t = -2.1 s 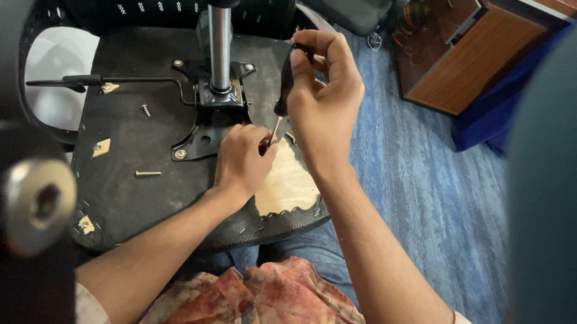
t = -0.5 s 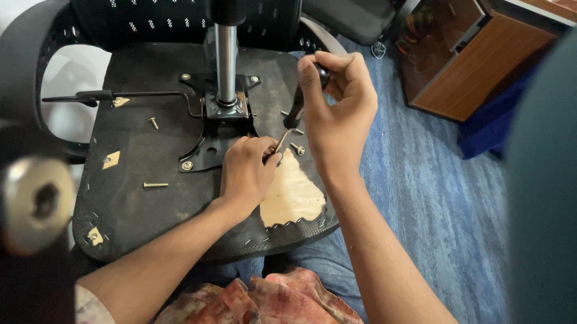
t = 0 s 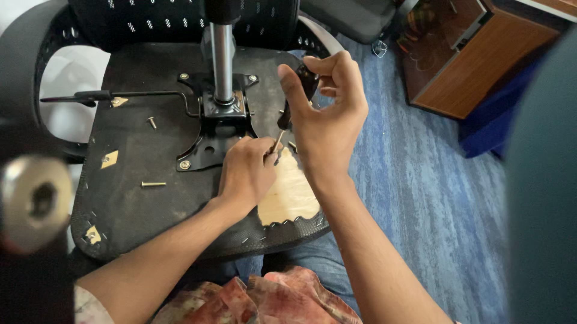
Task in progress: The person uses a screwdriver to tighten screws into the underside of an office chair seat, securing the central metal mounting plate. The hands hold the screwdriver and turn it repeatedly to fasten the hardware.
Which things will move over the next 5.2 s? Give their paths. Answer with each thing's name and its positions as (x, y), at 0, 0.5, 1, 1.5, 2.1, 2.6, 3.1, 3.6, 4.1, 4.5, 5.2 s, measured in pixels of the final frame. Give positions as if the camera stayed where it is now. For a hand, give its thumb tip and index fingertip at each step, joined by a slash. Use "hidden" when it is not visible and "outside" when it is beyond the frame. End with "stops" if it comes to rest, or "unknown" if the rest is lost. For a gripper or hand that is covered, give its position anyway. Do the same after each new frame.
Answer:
black-handled screwdriver: (288, 112) (290, 111) (289, 111) (285, 108) (285, 106) (296, 105) (296, 105) (301, 103) (300, 105) stops
right hand: (283, 69)/(308, 68) (290, 66)/(313, 68) (288, 70)/(314, 74) (283, 70)/(303, 62) (286, 69)/(295, 54) (309, 64)/(307, 49) (314, 66)/(309, 56) (318, 58)/(321, 41) (306, 61)/(318, 58) (309, 58)/(313, 50) (303, 57)/(306, 53)

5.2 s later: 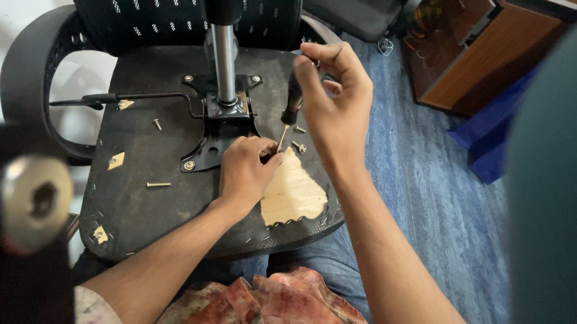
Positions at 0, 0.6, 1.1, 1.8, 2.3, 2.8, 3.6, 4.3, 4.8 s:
right hand: (299, 57)/(303, 53) (293, 63)/(303, 61) (291, 62)/(305, 63) (296, 62)/(313, 67) (298, 59)/(318, 63) (312, 67)/(313, 60) (307, 60)/(332, 73) (303, 62)/(303, 54) (297, 59)/(311, 52)

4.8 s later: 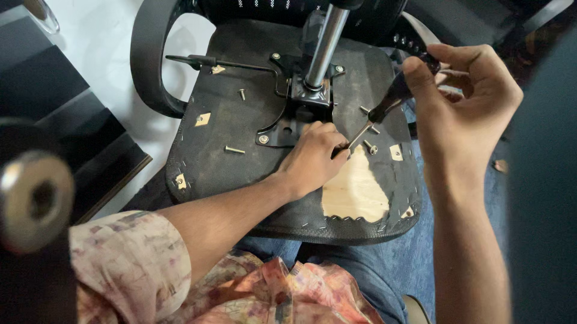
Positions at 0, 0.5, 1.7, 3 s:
right hand: (410, 60)/(427, 55) (409, 60)/(421, 63) (428, 55)/(439, 58) (416, 55)/(424, 59)

